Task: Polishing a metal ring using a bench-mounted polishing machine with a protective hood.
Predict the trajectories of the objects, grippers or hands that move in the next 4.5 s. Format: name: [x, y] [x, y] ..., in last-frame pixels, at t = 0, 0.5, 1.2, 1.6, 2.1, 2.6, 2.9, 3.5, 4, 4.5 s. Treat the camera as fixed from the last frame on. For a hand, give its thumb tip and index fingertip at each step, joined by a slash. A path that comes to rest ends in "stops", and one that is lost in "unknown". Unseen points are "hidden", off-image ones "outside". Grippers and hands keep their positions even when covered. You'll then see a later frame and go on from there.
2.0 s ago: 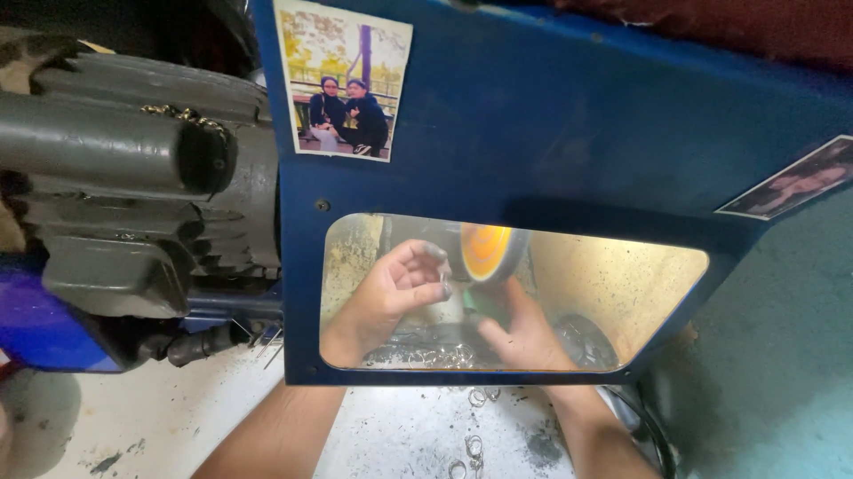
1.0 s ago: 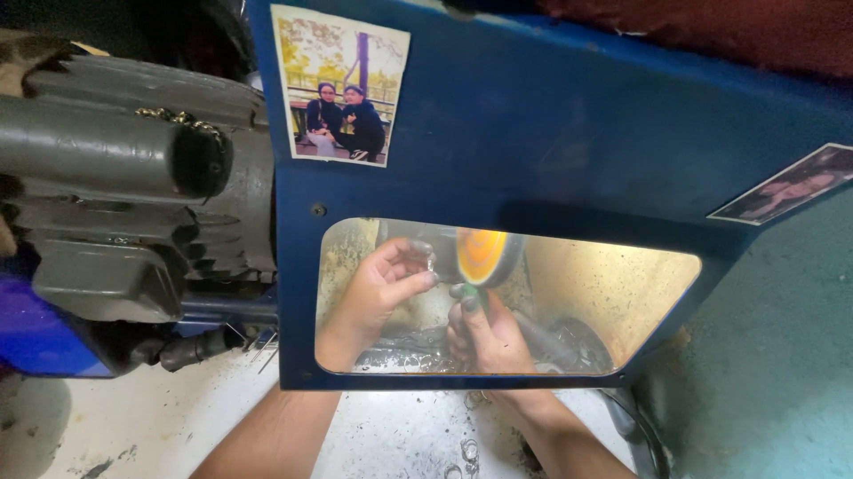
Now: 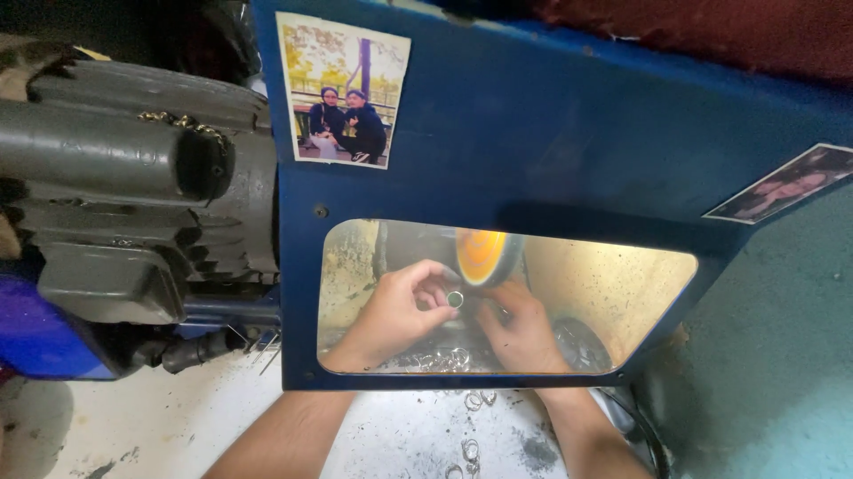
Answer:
silver metal ring: [454, 298] [464, 306] [464, 285] [462, 283] [471, 305] [464, 285] [464, 285] [470, 298] [466, 288] [463, 302]
left hand: [457, 317]/[457, 278] [464, 318]/[464, 286] [469, 293]/[461, 284] [465, 288]/[456, 280] [466, 313]/[471, 304] [467, 294]/[470, 292] [466, 294]/[466, 293] [472, 306]/[470, 299] [477, 294]/[477, 290] [467, 311]/[467, 301]
right hand: [477, 305]/[465, 289] [461, 314]/[460, 311] [471, 295]/[469, 295] [472, 295]/[475, 303] [478, 305]/[463, 306] [475, 289]/[457, 285] [473, 291]/[456, 289] [475, 306]/[472, 308] [470, 294]/[466, 299] [467, 305]/[472, 301]

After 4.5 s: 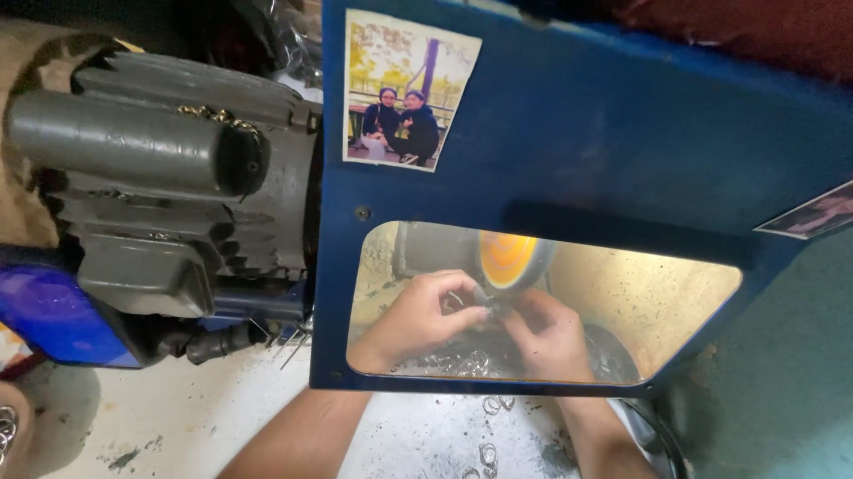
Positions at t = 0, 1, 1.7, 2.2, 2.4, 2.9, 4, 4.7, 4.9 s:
silver metal ring: [485, 303] [488, 292] [499, 315] [491, 297] [483, 282] [487, 288] [481, 280] [488, 287] [498, 297]
left hand: [489, 312]/[489, 302] [491, 293]/[495, 294] [510, 333]/[498, 323] [492, 301]/[492, 302] [483, 286]/[487, 291] [487, 293]/[491, 300] [480, 285]/[481, 295] [492, 295]/[487, 303] [497, 310]/[494, 315]
right hand: [489, 306]/[493, 302] [490, 295]/[491, 288] [500, 326]/[496, 320] [490, 314]/[486, 306] [486, 290]/[484, 289] [490, 298]/[491, 296] [481, 292]/[478, 298] [490, 297]/[485, 309] [494, 316]/[491, 326]

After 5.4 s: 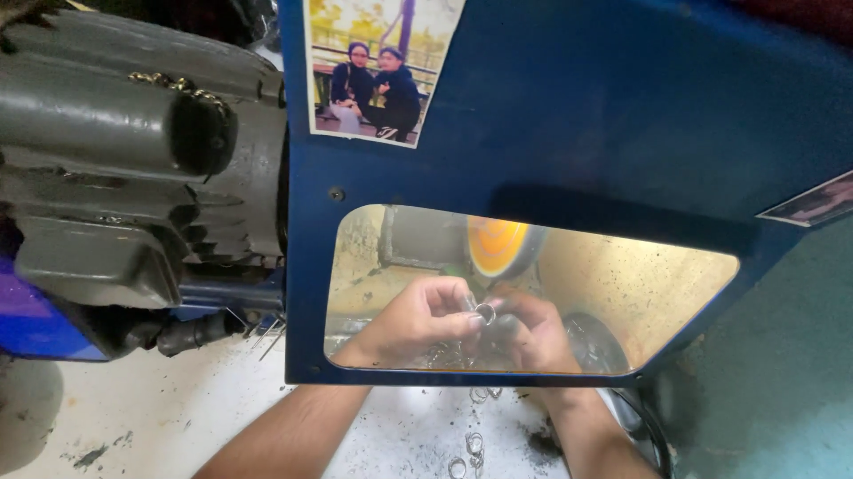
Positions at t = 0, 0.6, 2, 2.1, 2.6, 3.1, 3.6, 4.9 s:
silver metal ring: [485, 313] [490, 325] [498, 288] [492, 284] [495, 286] [499, 286] [494, 287] [493, 290]
left hand: [491, 331]/[476, 329] [493, 337]/[478, 333] [494, 297]/[483, 300] [490, 291]/[483, 296] [491, 291]/[485, 290] stops
right hand: [499, 322]/[479, 321] [496, 312]/[485, 333] [498, 296]/[499, 289] [494, 292]/[496, 284] [496, 291]/[498, 278] [499, 296]/[503, 281] stops

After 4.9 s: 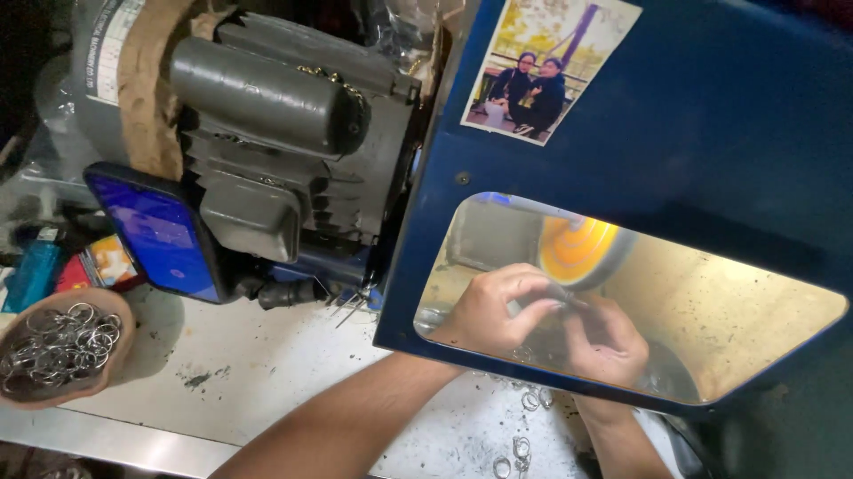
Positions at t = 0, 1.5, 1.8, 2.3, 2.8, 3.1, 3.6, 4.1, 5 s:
silver metal ring: [564, 302] [545, 311] [522, 315] [523, 312] [524, 310] [526, 307] [535, 319] [556, 308] [564, 302]
left hand: [560, 304]/[562, 295] [542, 346]/[527, 330] [351, 392]/[324, 377] [314, 333]/[286, 332] [322, 347]/[291, 340] [414, 407]/[386, 397] [533, 327]/[530, 316] [545, 321]/[549, 309] [558, 315]/[551, 318]
right hand: [564, 305]/[570, 299] [558, 309]/[559, 300] [531, 321]/[523, 314] [535, 322]/[526, 313] [531, 320]/[527, 313] [532, 316]/[530, 308] [532, 329]/[539, 319] [556, 319]/[559, 310] [565, 308]/[563, 301]

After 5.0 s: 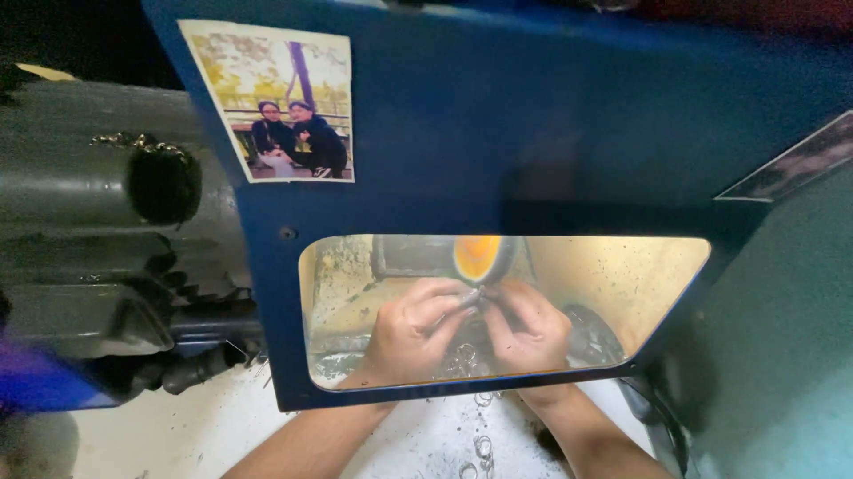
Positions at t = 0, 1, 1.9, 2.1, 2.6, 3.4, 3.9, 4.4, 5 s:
silver metal ring: [480, 291] [474, 313] [475, 287] [479, 290] [473, 288] [480, 291] [482, 295] [473, 298] [477, 290]
left hand: [476, 307]/[470, 311] [466, 316]/[471, 305] [473, 297]/[469, 300] [471, 298]/[475, 300] [464, 295]/[465, 295] [477, 305]/[475, 298] [480, 311]/[472, 301] [464, 309]/[462, 306] [471, 305]/[465, 298]
right hand: [484, 295]/[479, 290] [469, 319]/[469, 313] [480, 296]/[478, 289] [484, 300]/[485, 290] [481, 297]/[483, 286] [480, 300]/[485, 294] [479, 306]/[487, 300] [475, 306]/[486, 305] [478, 302]/[484, 287]

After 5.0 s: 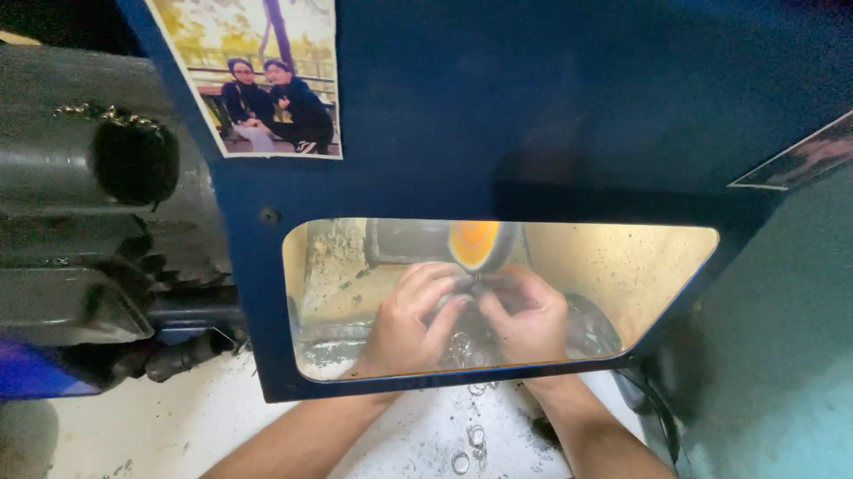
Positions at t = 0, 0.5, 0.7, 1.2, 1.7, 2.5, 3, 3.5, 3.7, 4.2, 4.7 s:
silver metal ring: [476, 281] [478, 281] [475, 279] [483, 282] [483, 278] [473, 301] [467, 295] [460, 281] [463, 277] [463, 278] [461, 268]
left hand: [469, 297]/[463, 289] [466, 299]/[464, 293] [465, 294]/[463, 288] [471, 294]/[468, 293] [470, 289]/[470, 289] [473, 313]/[459, 307] [460, 301]/[455, 295] [453, 288]/[450, 283] [454, 285]/[457, 281] [450, 282]/[451, 274] [455, 271]/[465, 267]
right hand: [476, 293]/[483, 278] [474, 296]/[484, 280] [472, 289]/[481, 278] [476, 291]/[488, 283] [476, 287]/[487, 278] [482, 308]/[479, 300] [472, 311]/[470, 291] [469, 290]/[468, 273] [471, 286]/[471, 271] [469, 286]/[467, 268] [460, 274]/[457, 266]

